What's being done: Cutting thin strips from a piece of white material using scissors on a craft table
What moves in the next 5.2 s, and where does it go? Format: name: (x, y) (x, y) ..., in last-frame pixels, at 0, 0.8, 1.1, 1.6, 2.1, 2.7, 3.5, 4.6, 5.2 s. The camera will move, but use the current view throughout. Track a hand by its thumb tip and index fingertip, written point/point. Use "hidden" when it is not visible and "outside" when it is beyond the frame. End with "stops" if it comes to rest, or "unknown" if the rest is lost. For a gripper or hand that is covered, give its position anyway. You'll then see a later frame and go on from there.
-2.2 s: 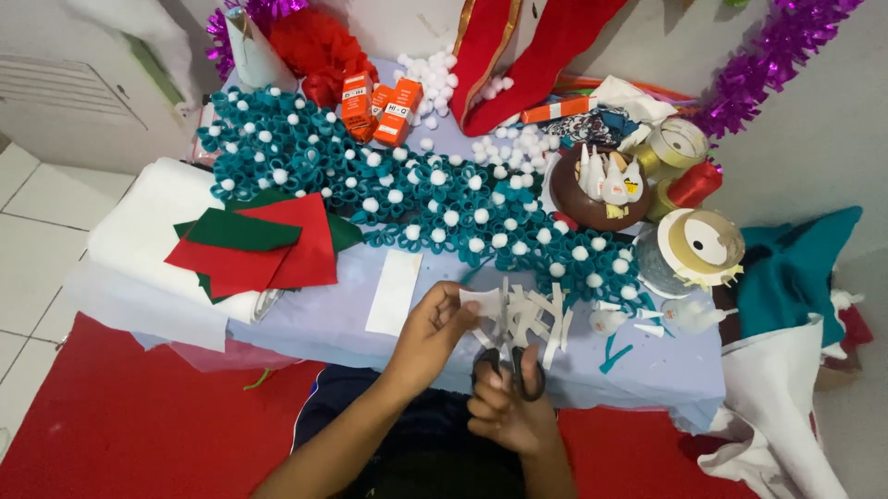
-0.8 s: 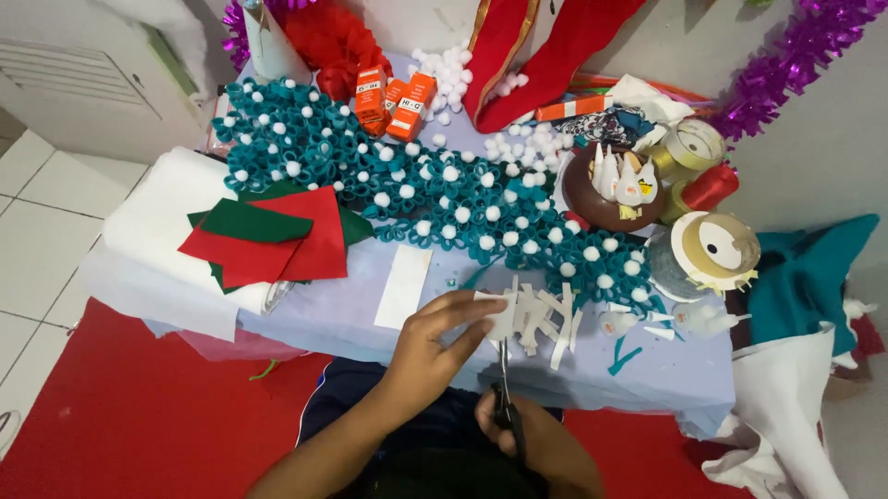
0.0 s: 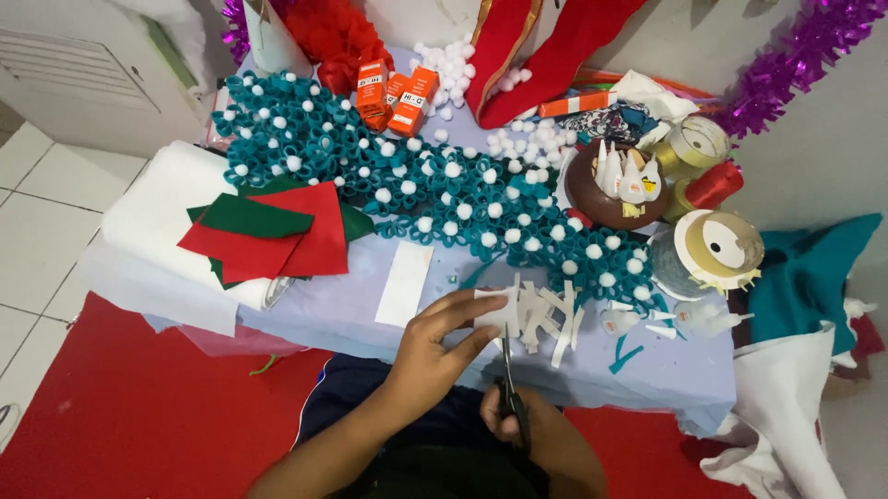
black-handled scissors: (509, 385) (512, 382) (510, 383) (512, 387) (515, 385) (514, 384) (520, 376) (519, 351) (506, 388)
small white felt piece: (497, 312) (498, 303) (494, 301) (500, 313) (504, 319) (503, 320) (510, 327) (501, 313) (504, 303)
left hand: (495, 330)/(503, 303) (497, 324)/(504, 293) (494, 321)/(500, 289) (499, 336)/(500, 291) (501, 346)/(505, 300) (502, 349)/(506, 299) (512, 355)/(518, 305) (498, 330)/(505, 288) (493, 324)/(501, 296)
right hand: (504, 417)/(490, 429) (506, 405)/(493, 425) (498, 405)/(492, 427) (509, 418)/(492, 429) (511, 414)/(496, 428) (525, 417)/(497, 429) (512, 401)/(498, 417) (518, 364)/(500, 395) (498, 405)/(477, 424)

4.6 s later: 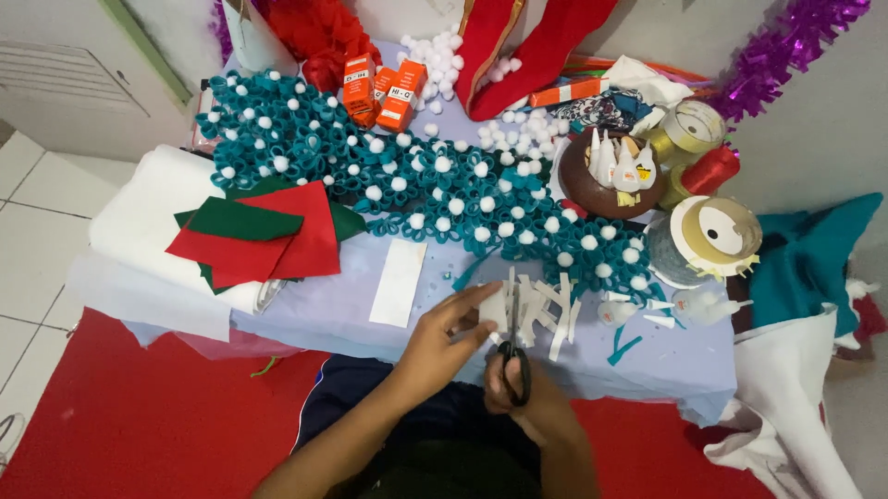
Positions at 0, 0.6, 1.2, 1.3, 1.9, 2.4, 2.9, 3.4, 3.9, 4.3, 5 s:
black-handled scissors: (513, 347) (501, 385) (506, 379) (506, 380) (510, 381) (510, 380) (506, 383) (510, 381) (516, 380) (516, 377) (514, 356)
small white felt piece: (494, 309) (495, 299) (495, 302) (496, 303) (498, 307) (499, 305) (500, 310) (500, 321) (508, 333) (510, 333) (504, 320)
left hand: (492, 326)/(497, 284) (485, 321)/(492, 292) (485, 328)/(493, 290) (484, 328)/(494, 291) (488, 331)/(497, 290) (488, 329)/(499, 290) (488, 337)/(496, 292) (495, 349)/(505, 298) (501, 361)/(514, 307) (503, 360)/(515, 303) (499, 344)/(511, 289)
right hand: (512, 360)/(496, 391) (492, 403)/(474, 422) (499, 401)/(488, 422) (498, 408)/(487, 425) (507, 413)/(489, 422) (502, 404)/(492, 427) (500, 406)/(484, 426) (501, 402)/(489, 423) (510, 403)/(491, 421) (509, 394)/(489, 416) (509, 369)/(502, 396)

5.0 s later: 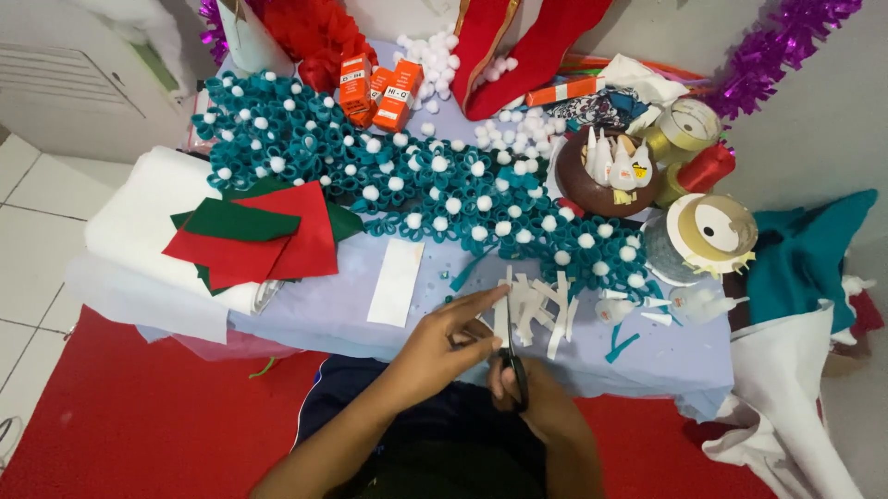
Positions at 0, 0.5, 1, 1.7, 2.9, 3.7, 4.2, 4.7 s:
black-handled scissors: (511, 355) (543, 361) (494, 356) (538, 359) (628, 369) (548, 322) (545, 345) (533, 391)
small white felt piece: (501, 319) (476, 302) hidden hidden hidden hidden hidden hidden
long white felt rectangle: (395, 283) (395, 283) (400, 281) (408, 299) (536, 333) (443, 289) stops
left hand: (496, 343)/(507, 288) (461, 308)/(468, 277) (397, 291)/(387, 261) (401, 288)/(411, 263) (442, 337)/(458, 312) (469, 363)/(482, 357) (472, 372)/(486, 366) (472, 390)/(507, 358)
right hand: (506, 368)/(499, 394) (544, 367)/(522, 398) (493, 366)/(476, 388) (558, 369)/(505, 389) (579, 355)/(571, 335) (521, 333)/(521, 331) (515, 355)/(510, 361) (489, 410)/(522, 379)

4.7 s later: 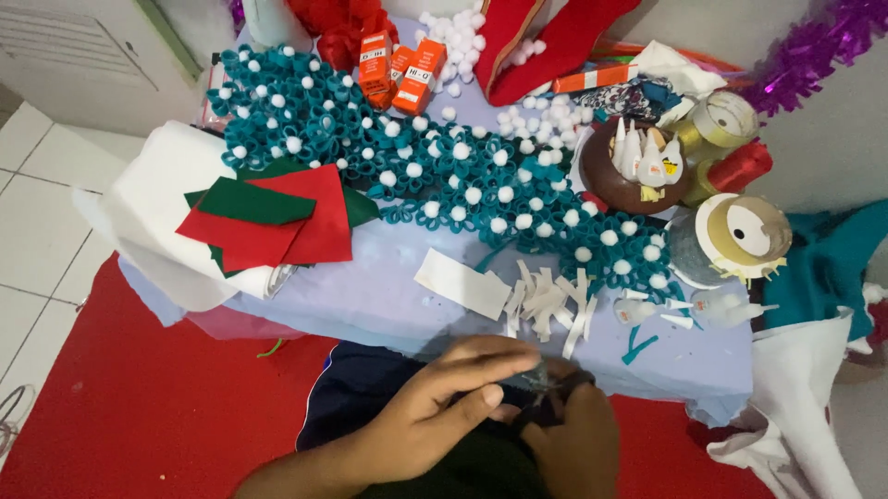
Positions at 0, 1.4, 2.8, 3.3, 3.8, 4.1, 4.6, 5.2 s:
black-handled scissors: (549, 388) (543, 399) (633, 412) (619, 390) (621, 371) (622, 388) (609, 390) (619, 387)
right hand: (504, 405)/(537, 376) (521, 404)/(543, 402) (546, 387)/(557, 386) (541, 371)/(545, 374) (546, 365)/(548, 371) (539, 371)/(544, 371) (537, 363)/(539, 361) (541, 367)/(544, 372)

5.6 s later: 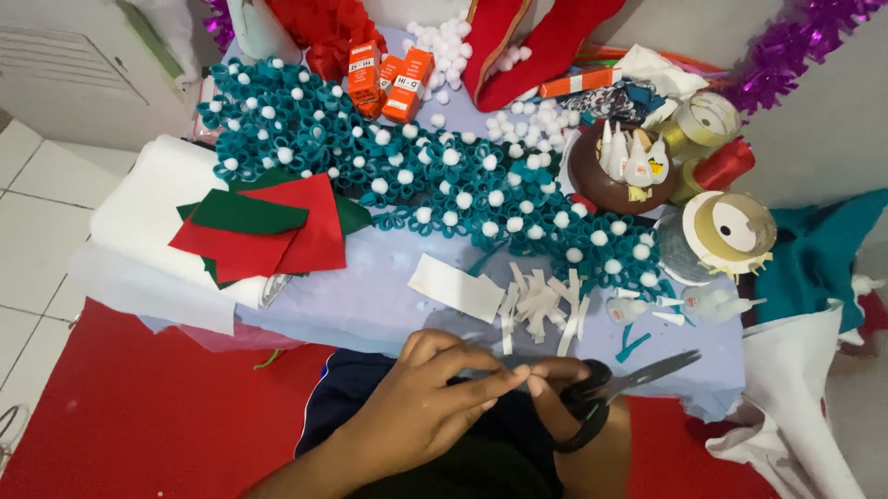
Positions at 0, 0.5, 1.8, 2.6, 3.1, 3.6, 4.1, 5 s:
black-handled scissors: (610, 388) (597, 396) (621, 410) (619, 401) (613, 429) (594, 443) (596, 403) (546, 411)
left hand: (492, 399)/(521, 366) (481, 406)/(519, 372) (492, 407)/(523, 385) (488, 388)/(509, 388) (510, 400)/(512, 403) (518, 402)/(516, 407) (510, 376)/(513, 380) (506, 395)/(511, 398)
right hand: (533, 379)/(536, 374) (526, 379)/(530, 384) (537, 389)/(529, 379) (542, 390)/(548, 408) (528, 403)/(525, 402) (594, 452)/(535, 407) (535, 374)/(540, 376) (508, 427)/(548, 415)

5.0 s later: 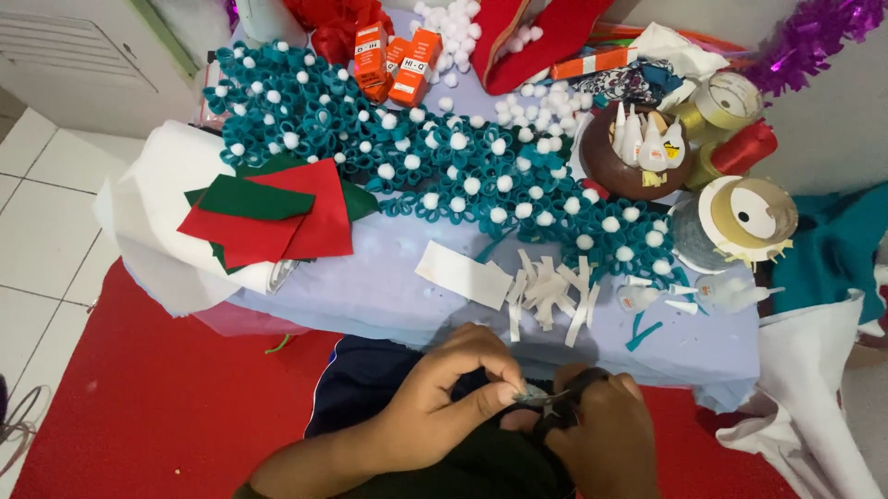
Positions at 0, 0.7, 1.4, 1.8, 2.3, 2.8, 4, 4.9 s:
black-handled scissors: (555, 401) (561, 396) (554, 401) (583, 409) (563, 393) (562, 385) (649, 413) (626, 410)
left hand: (514, 385)/(519, 388) (513, 383)/(516, 380) (512, 380)/(522, 381) (511, 374)/(532, 374) (500, 389)/(538, 364) (500, 410)/(542, 367) (511, 376)/(524, 367) (522, 372)/(530, 363)
right hand: (516, 416)/(557, 404) (544, 401)/(566, 414) (501, 422)/(548, 391) (522, 415)/(544, 401) (514, 392)/(543, 366) (541, 397)/(562, 370) (557, 390)/(564, 387) (536, 380)/(538, 373)

